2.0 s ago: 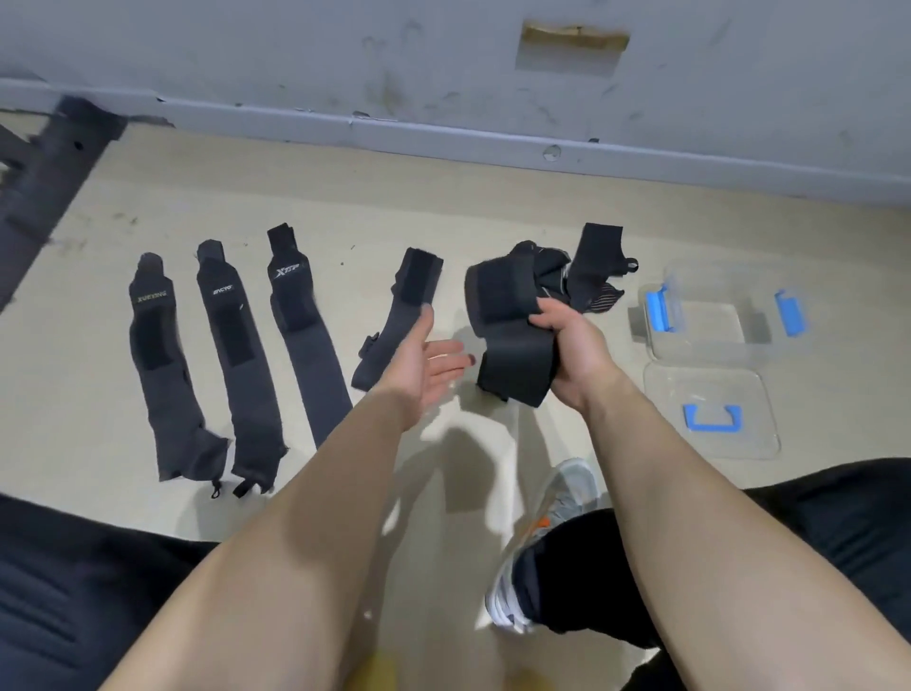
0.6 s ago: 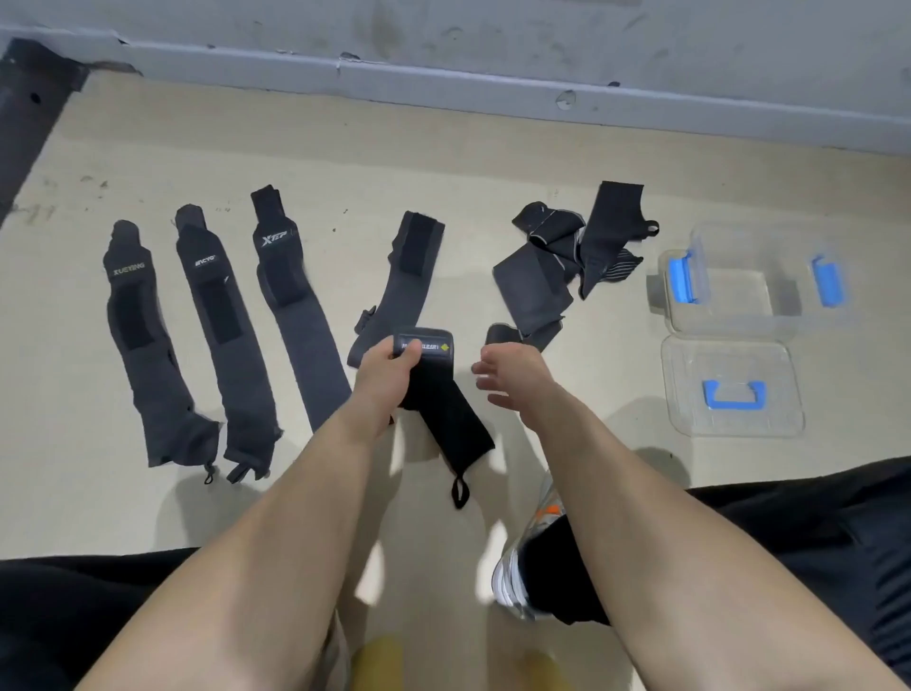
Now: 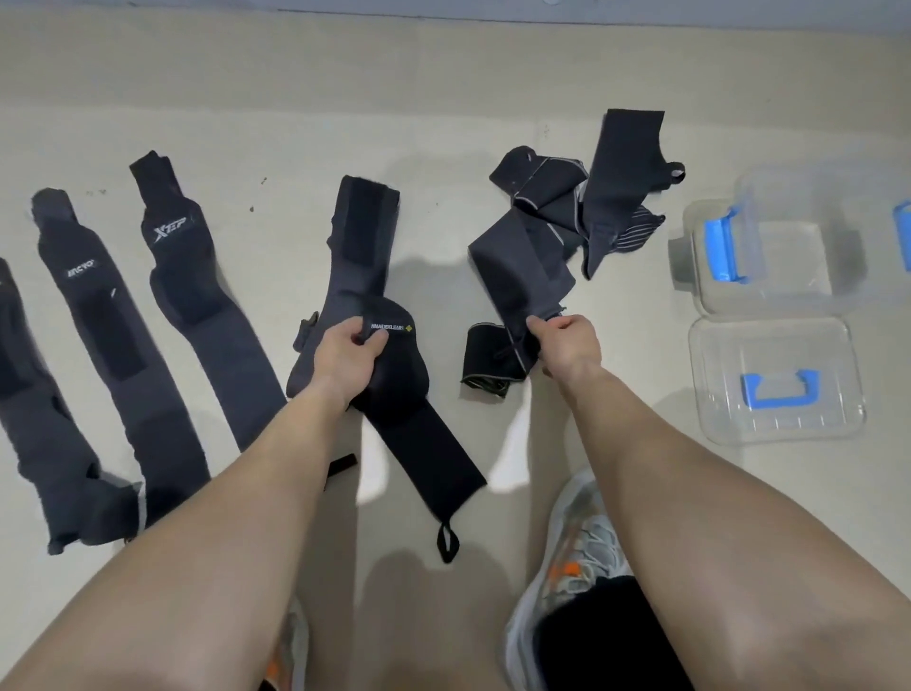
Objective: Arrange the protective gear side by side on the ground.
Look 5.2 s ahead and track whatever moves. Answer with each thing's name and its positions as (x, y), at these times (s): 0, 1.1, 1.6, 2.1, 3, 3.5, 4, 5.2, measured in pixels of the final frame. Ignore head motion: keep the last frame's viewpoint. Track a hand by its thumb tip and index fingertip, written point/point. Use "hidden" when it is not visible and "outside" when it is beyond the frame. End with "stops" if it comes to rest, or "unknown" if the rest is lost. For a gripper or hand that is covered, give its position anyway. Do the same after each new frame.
black wrist wrap with white label and yellow diamond: (406, 399) (383, 363) stops
black XUEYING wrist wrap: (518, 271) (514, 288) (477, 271) (479, 273) (509, 377) (494, 400) (478, 416) (503, 359)
black wrap with grey striped end: (548, 192) (548, 192) (548, 192) (548, 192) (534, 246) (528, 266) (574, 273) (556, 263)
left hand: (380, 332)/(373, 347) (509, 371)/(508, 345) (420, 264)/(436, 266) (435, 256)/(449, 259) (452, 314)/(476, 337) (478, 365)/(487, 318) (469, 386)/(499, 358) (451, 255)/(481, 268)
right hand: (524, 320)/(544, 335) (539, 326)/(544, 329) (500, 306)/(497, 311) (560, 264)/(527, 270) (522, 377)/(503, 356) (534, 318)/(516, 327) (617, 252)/(620, 252) (546, 272)/(507, 261)

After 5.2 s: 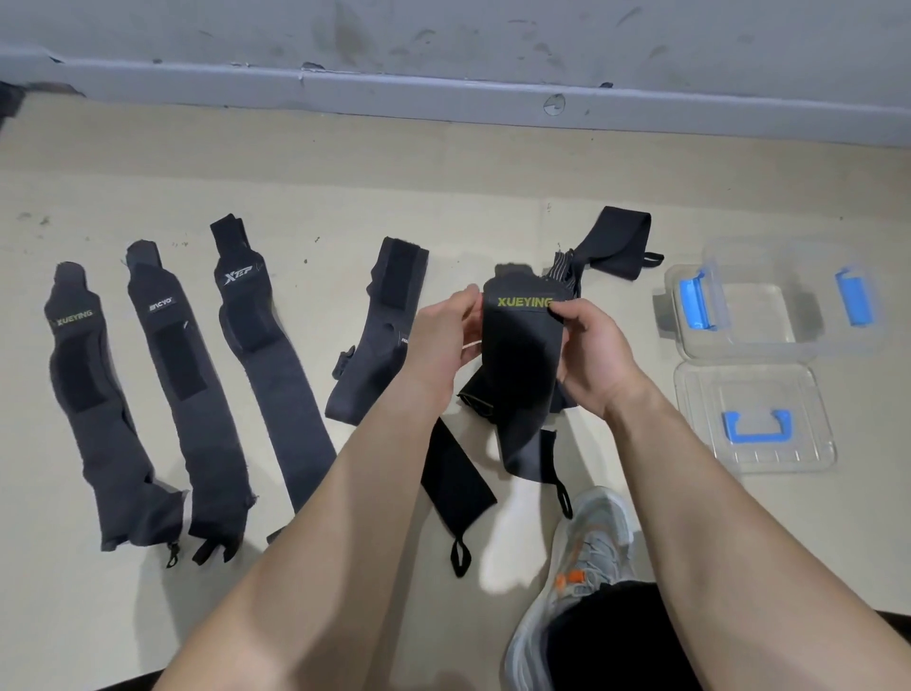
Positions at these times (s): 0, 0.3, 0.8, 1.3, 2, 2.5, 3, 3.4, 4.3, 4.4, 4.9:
black XUEYING wrist wrap: (520, 363) (501, 365) (497, 424) (501, 440) (450, 416) (445, 421) (509, 404) (497, 412) (516, 410) (516, 404) (492, 394)
black XUEYING wrist wrap: (615, 242) (615, 242) (615, 242) (615, 242) (615, 242) (615, 242) (615, 242) (614, 237) (592, 285) (573, 303) (567, 370)
black wrap with grey striped end: (564, 278) (564, 278) (532, 327) (551, 318) (536, 310) stops
left hand: (478, 295)/(501, 305) (480, 327)/(481, 332) (489, 409)/(486, 407) (486, 418)/(479, 414) (430, 369)/(453, 360) (442, 378)/(473, 390) (517, 349)/(512, 344) (509, 356)/(503, 360) (514, 363)/(500, 372) (512, 345)/(498, 358) (471, 358)/(489, 353)
right hand: (549, 310)/(520, 301) (533, 335)/(521, 351) (540, 376)/(559, 370) (594, 352)/(589, 349) (597, 360)/(627, 340) (503, 399)/(499, 401) (574, 334)/(565, 320) (584, 270)/(577, 258) (627, 279)/(615, 279) (601, 291)/(598, 316) (594, 391)/(596, 383)

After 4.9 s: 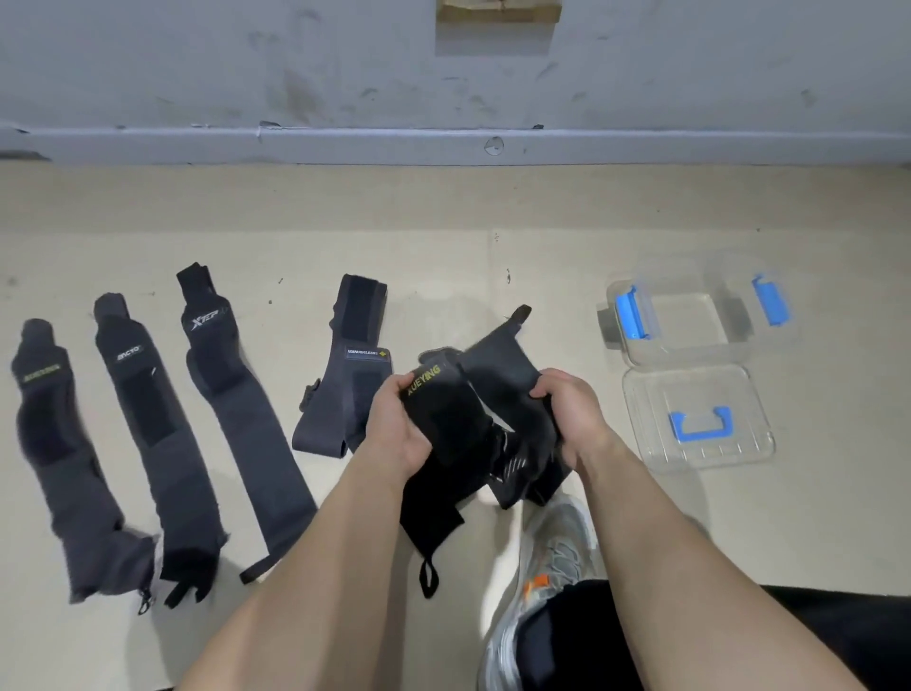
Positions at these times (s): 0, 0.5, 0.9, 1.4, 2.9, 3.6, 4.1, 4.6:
black XUEYING wrist wrap: (444, 413) (443, 407) (453, 404) (444, 488) (440, 457) (457, 409) (416, 477) (82, 263)
black XUEYING wrist wrap: (510, 385) (503, 439) (501, 459) (515, 390) (538, 374) (562, 285) (625, 458) (352, 463)
left hand: (422, 381)/(440, 375) (481, 372)/(472, 381) (476, 373)/(468, 375) (448, 363)/(496, 393) (447, 390)/(462, 394) (465, 355)/(461, 337) (431, 308)/(410, 291) (336, 325)/(369, 295)
right hand: (534, 402)/(532, 394) (529, 452)/(514, 444) (476, 406)/(491, 425) (550, 331)/(534, 325) (532, 335)/(520, 343) (575, 254)/(554, 248) (621, 264)/(626, 274) (432, 289)/(419, 298)

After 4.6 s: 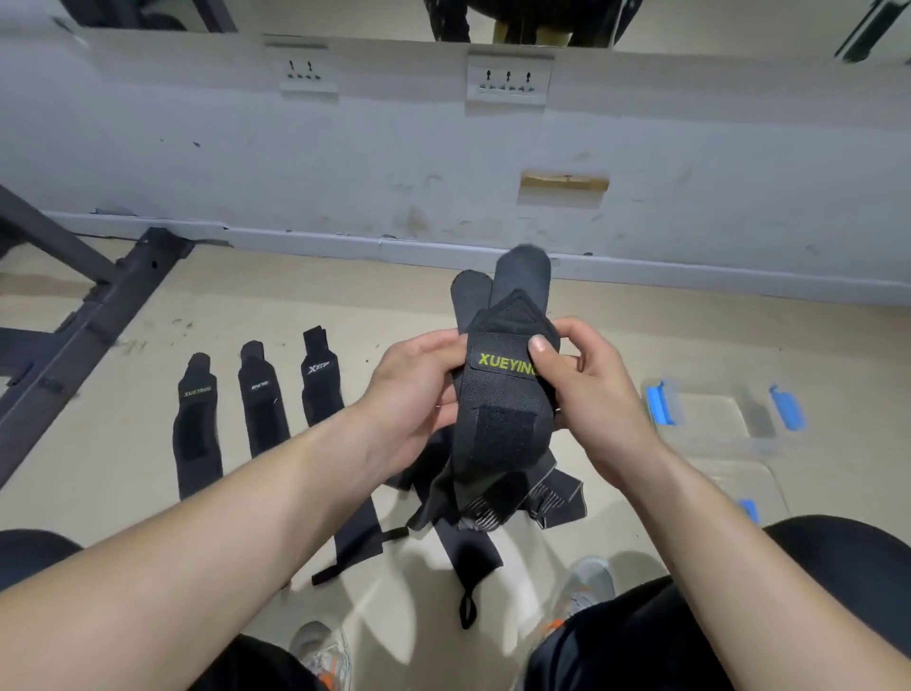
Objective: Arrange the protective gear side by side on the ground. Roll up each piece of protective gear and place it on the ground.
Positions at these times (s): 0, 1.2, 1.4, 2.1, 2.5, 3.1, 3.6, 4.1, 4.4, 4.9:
black XUEYING wrist wrap: (471, 306) (392, 428) (337, 434) (135, 472) (93, 476) (88, 475) (141, 443) stops
black XUEYING wrist wrap: (505, 392) (404, 416) (349, 420) (174, 460) (121, 473) (106, 472) (139, 451) stops
black wrap with grey striped end: (498, 499) (498, 499) (498, 499) (498, 499) (498, 499) (498, 499) (498, 499) (510, 468) (518, 468) (505, 455)
black wrap with grey striped end: (558, 499) (558, 499) (558, 499) (558, 499) (558, 499) (558, 499) (558, 499) (558, 499) (537, 457) (538, 455)
left hand: (479, 352)/(495, 341) (365, 348)/(396, 355) (276, 346)/(312, 353) (214, 535)/(224, 532) (141, 545)/(145, 541) (131, 556)/(103, 563) (322, 503)/(326, 504) (474, 514)/(470, 500) (491, 504)/(476, 475) (485, 457)/(484, 467)
right hand: (531, 339)/(523, 343) (392, 374)/(378, 396) (334, 394)/(328, 397) (170, 371)/(152, 371) (137, 395)/(120, 384) (183, 450)/(188, 443) (403, 442)/(399, 440) (548, 507)/(544, 501) (532, 506)/(533, 505) (553, 496)/(543, 501)

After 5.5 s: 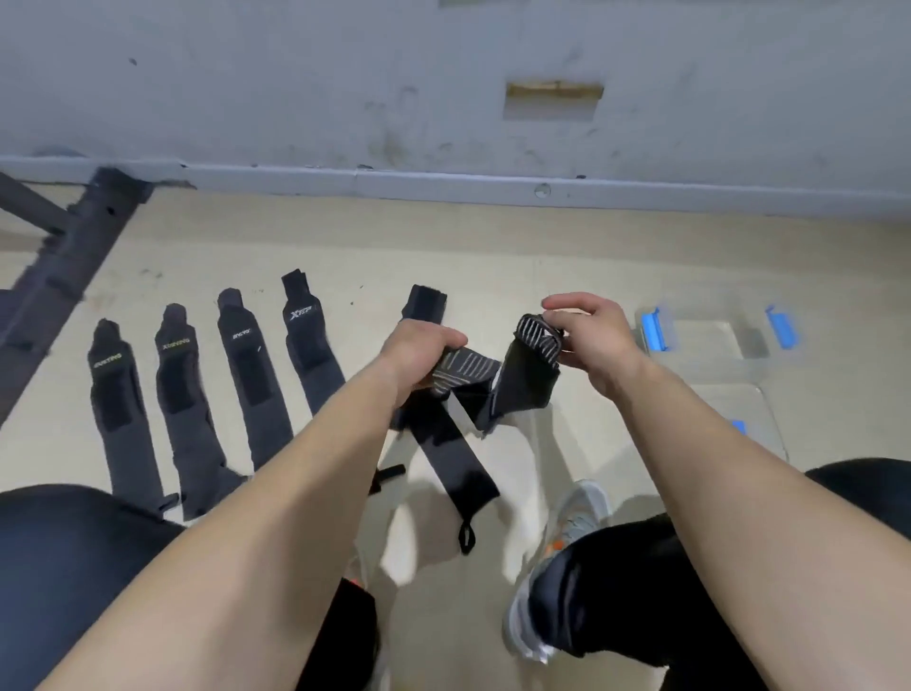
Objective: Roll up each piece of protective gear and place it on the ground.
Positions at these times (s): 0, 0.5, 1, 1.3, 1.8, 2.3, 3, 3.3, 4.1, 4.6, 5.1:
black wrap with grey striped end: (464, 378) (456, 288) (455, 252) (447, 238) (450, 227) (454, 250) (430, 220) (442, 215) (426, 239) (442, 230) (457, 242)
black wrap with grey striped end: (527, 370) (516, 312) (504, 250) (489, 246) (470, 236) (473, 257) (444, 225) (455, 212) (474, 233) (458, 227) (464, 246)
left hand: (458, 344)/(465, 345) (448, 264)/(447, 278) (443, 216)/(429, 220) (423, 205)/(416, 182) (448, 211)/(446, 164) (446, 210)/(437, 174) (424, 155)/(389, 157) (445, 144)/(414, 139) (429, 120)/(432, 159) (406, 166)/(425, 167) (457, 170)/(452, 160)
right hand: (546, 321)/(541, 308) (532, 252)/(519, 232) (518, 185)/(513, 172) (494, 184)/(488, 160) (469, 179)/(470, 151) (461, 192)/(481, 170) (407, 246)/(440, 170) (416, 228)/(428, 195) (454, 183)/(447, 174) (479, 151)/(482, 169) (479, 160)/(481, 171)

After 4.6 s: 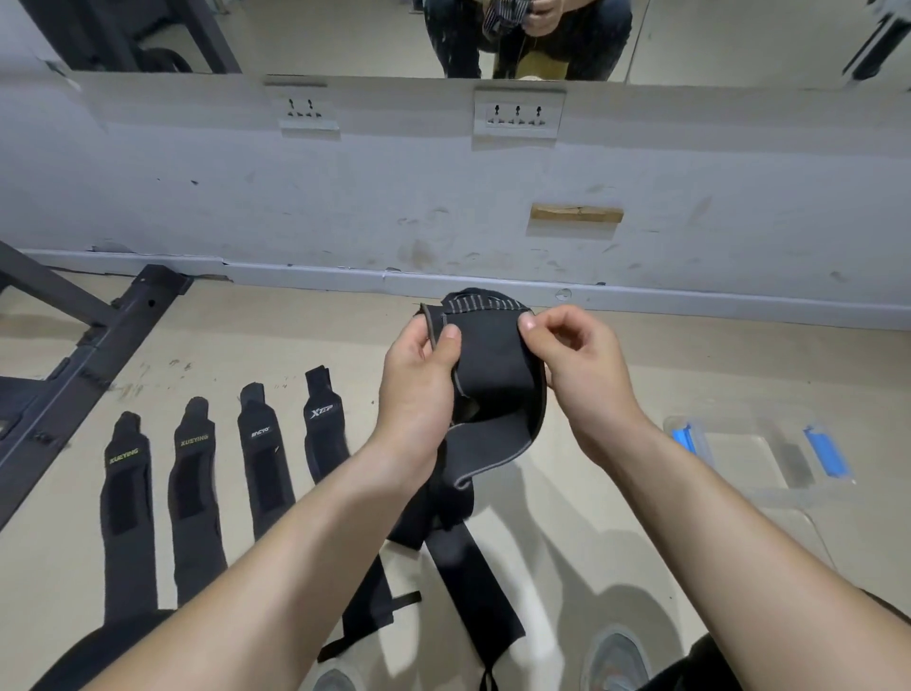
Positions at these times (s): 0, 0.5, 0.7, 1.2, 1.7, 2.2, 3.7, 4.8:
black wrap with grey striped end: (484, 392) (499, 407) (495, 405) (489, 413) (501, 422) (502, 427) (454, 380) (401, 328)
black wrap with grey striped end: (498, 385) (505, 407) (500, 405) (493, 413) (506, 422) (506, 427) (458, 380) (408, 328)
left hand: (451, 332)/(468, 331) (504, 345)/(496, 328) (492, 350)/(472, 333) (493, 359)/(493, 329) (496, 373)/(510, 339) (494, 383)/(513, 351) (401, 283)/(405, 283) (405, 305)/(409, 306)
right hand: (523, 319)/(526, 337) (522, 327)/(525, 339) (513, 335)/(520, 345) (504, 318)/(521, 299) (521, 329)/(534, 309) (546, 335)/(565, 310) (486, 436)/(471, 423) (508, 451)/(506, 407)

